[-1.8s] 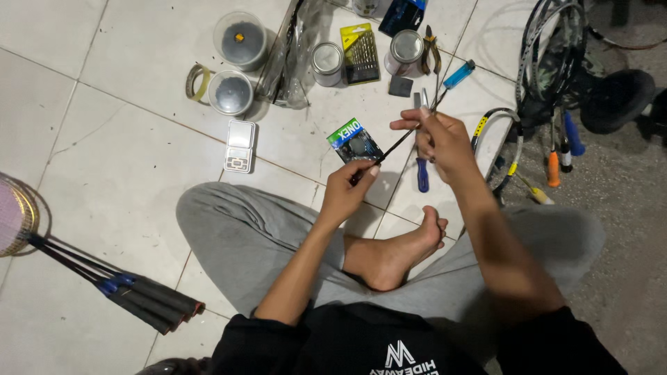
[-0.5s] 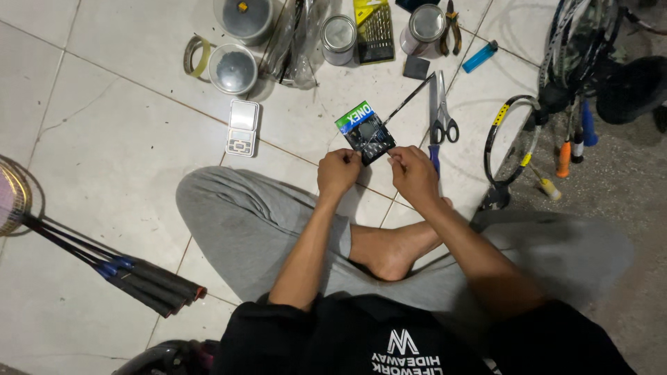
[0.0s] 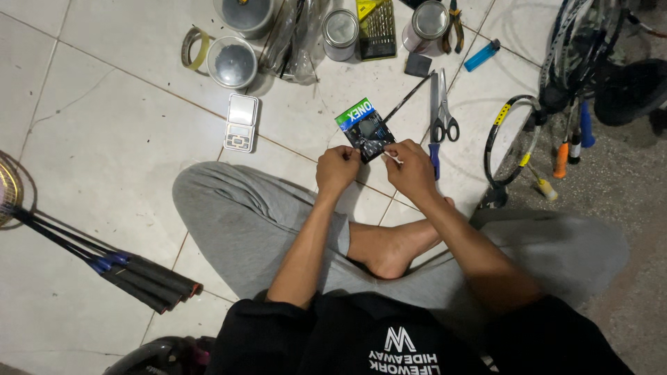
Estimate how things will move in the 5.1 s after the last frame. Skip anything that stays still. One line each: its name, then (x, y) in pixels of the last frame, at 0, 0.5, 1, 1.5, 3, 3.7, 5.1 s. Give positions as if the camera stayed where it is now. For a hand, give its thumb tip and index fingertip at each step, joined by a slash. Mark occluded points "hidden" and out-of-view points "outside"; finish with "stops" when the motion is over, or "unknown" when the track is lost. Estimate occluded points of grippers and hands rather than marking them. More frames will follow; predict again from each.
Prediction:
thin black fiber strip: (393, 112) (389, 114) (383, 118) (378, 121) (362, 152) (359, 168) (437, 174)
small applicator stick: (393, 157) (385, 151) (381, 147) (380, 147) (378, 145) (378, 147) hidden
left hand: (359, 158)/(357, 161) (358, 159)/(357, 162) (354, 165)/(355, 168) (351, 175)/(351, 178) (346, 205)/(350, 208) (349, 218)/(351, 222) (413, 191)/(418, 201)
right hand: (387, 163)/(386, 155) (377, 152)/(380, 149) (379, 152)/(383, 150) (379, 152)/(382, 150) (379, 153)/(381, 150) (379, 152)/(382, 149) (444, 192)/(433, 183)

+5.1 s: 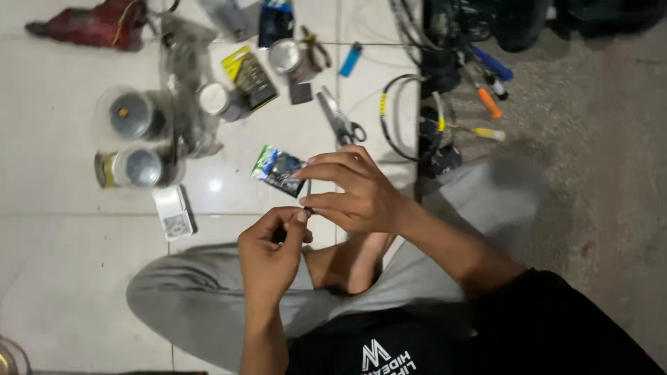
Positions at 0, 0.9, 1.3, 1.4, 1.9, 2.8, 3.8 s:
thin black fiber strip: (308, 198) (607, 77) outside outside outside outside outside
yellow and black badminton racket: hidden (467, 121) (467, 120) (508, 110) outside (629, 283) (654, 290)
left hand: (301, 219)/(311, 224) (435, 157)/(430, 156) (445, 154)/(440, 155) (475, 143)/(462, 142) (659, 181)/(622, 191) (556, 239)/(521, 234) (553, 263)/(563, 250)
right hand: (309, 214)/(301, 209) (610, 83)/(608, 89) outside outside outside outside outside

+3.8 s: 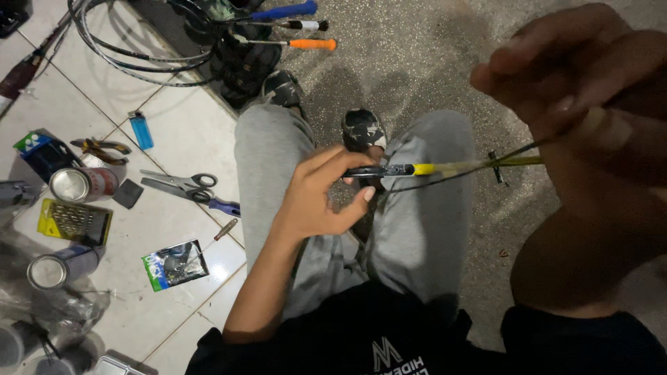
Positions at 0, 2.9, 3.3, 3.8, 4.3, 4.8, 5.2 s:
thin black fiber strip: (511, 154) (389, 54) (372, 65) (370, 85) (355, 129) (374, 165) (375, 200)
yellow and black badminton racket: (423, 169) (421, 156) (409, 161) (392, 170) (423, 161) (419, 132) (417, 128)
left hand: (372, 191)/(372, 172) (382, 177)/(367, 161) (381, 178)/(363, 150) (383, 185)/(380, 166) (387, 179)/(388, 160) (383, 149)/(385, 129) (389, 142)/(386, 123)
right hand: (590, 130)/(577, 105) outside/(414, 4) (379, 9)/(362, 14) (367, 60)/(380, 29) outside (366, 191)/(378, 143) (385, 239)/(385, 200)

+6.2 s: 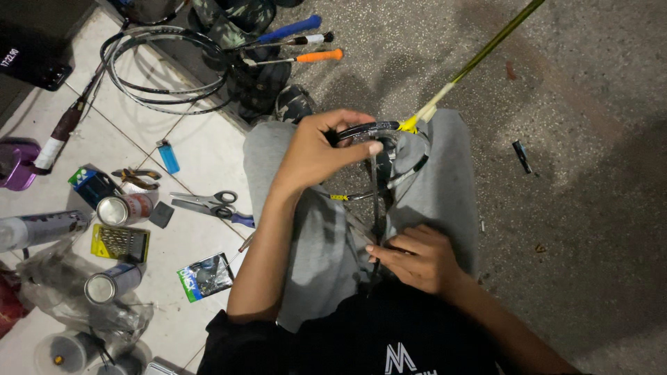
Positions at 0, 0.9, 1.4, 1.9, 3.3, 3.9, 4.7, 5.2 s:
thin black fiber strip: (376, 214) (367, 244) (370, 124) (372, 58) hidden (380, 210) (377, 147) (375, 101)
yellow and black badminton racket: (409, 125) (409, 129) (409, 135) (411, 141) (392, 150) (404, 138) (410, 143) (409, 146)
left hand: (380, 151)/(375, 125) (356, 125)/(377, 126) (367, 146)/(371, 135) (383, 157)/(363, 140) (381, 166)/(377, 151) (382, 166)/(375, 136) (353, 158)/(376, 148) (357, 171)/(360, 142)
right hand: (381, 261)/(366, 254) (353, 290)/(349, 277) unknown

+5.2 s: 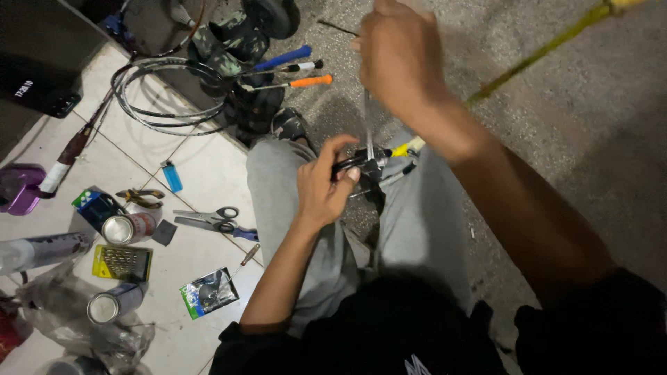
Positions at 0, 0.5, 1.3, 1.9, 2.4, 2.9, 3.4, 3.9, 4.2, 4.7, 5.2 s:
thin black fiber strip: (368, 115) (360, 116) (368, 164) (375, 205) (381, 211) (412, 205) (392, 113) (365, 115) (357, 124) (360, 123) hidden
left hand: (355, 174)/(357, 149) (358, 181)/(370, 161) (348, 154)/(364, 162) (337, 139)/(358, 151) (340, 136)/(359, 150) (345, 153)/(367, 162) (354, 188)/(350, 144) (366, 205)/(356, 153) (364, 201)/(356, 152) (359, 194)/(367, 158) (327, 148)/(368, 161)
right hand: (367, 60)/(369, 67) (353, 74)/(348, 61) (398, 196)/(397, 205) (391, 244)/(382, 213) (388, 259)/(388, 264) (431, 251)/(434, 246) (396, 73)/(408, 88) (373, 46)/(366, 58) (328, 69)/(330, 69) (341, 95)/(347, 87) (407, 143)/(421, 184)

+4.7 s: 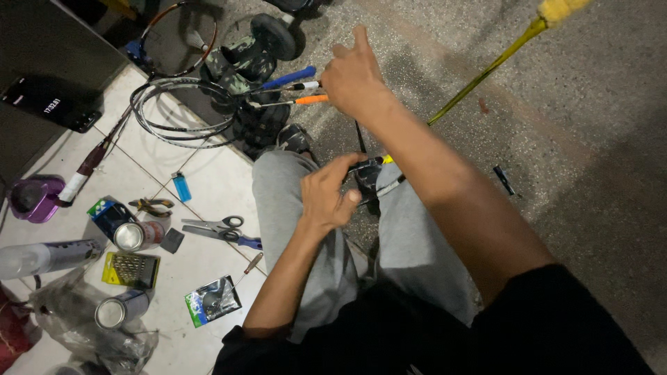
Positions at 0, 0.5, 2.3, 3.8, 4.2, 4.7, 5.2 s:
thin black fiber strip: (360, 133) hidden hidden (374, 192) (380, 204) (377, 130) hidden
left hand: (356, 195)/(366, 164) (326, 153)/(366, 167) (354, 194)/(363, 158) (321, 139)/(364, 170) (321, 135)/(365, 171) (333, 172)/(355, 153) (359, 203)/(367, 164)
right hand: (341, 107)/(348, 100) (396, 143)/(410, 181) (360, 96)/(362, 102) (380, 203)/(374, 209) (383, 225)/(383, 227) (382, 114)/(387, 128) (366, 107)/(363, 113)

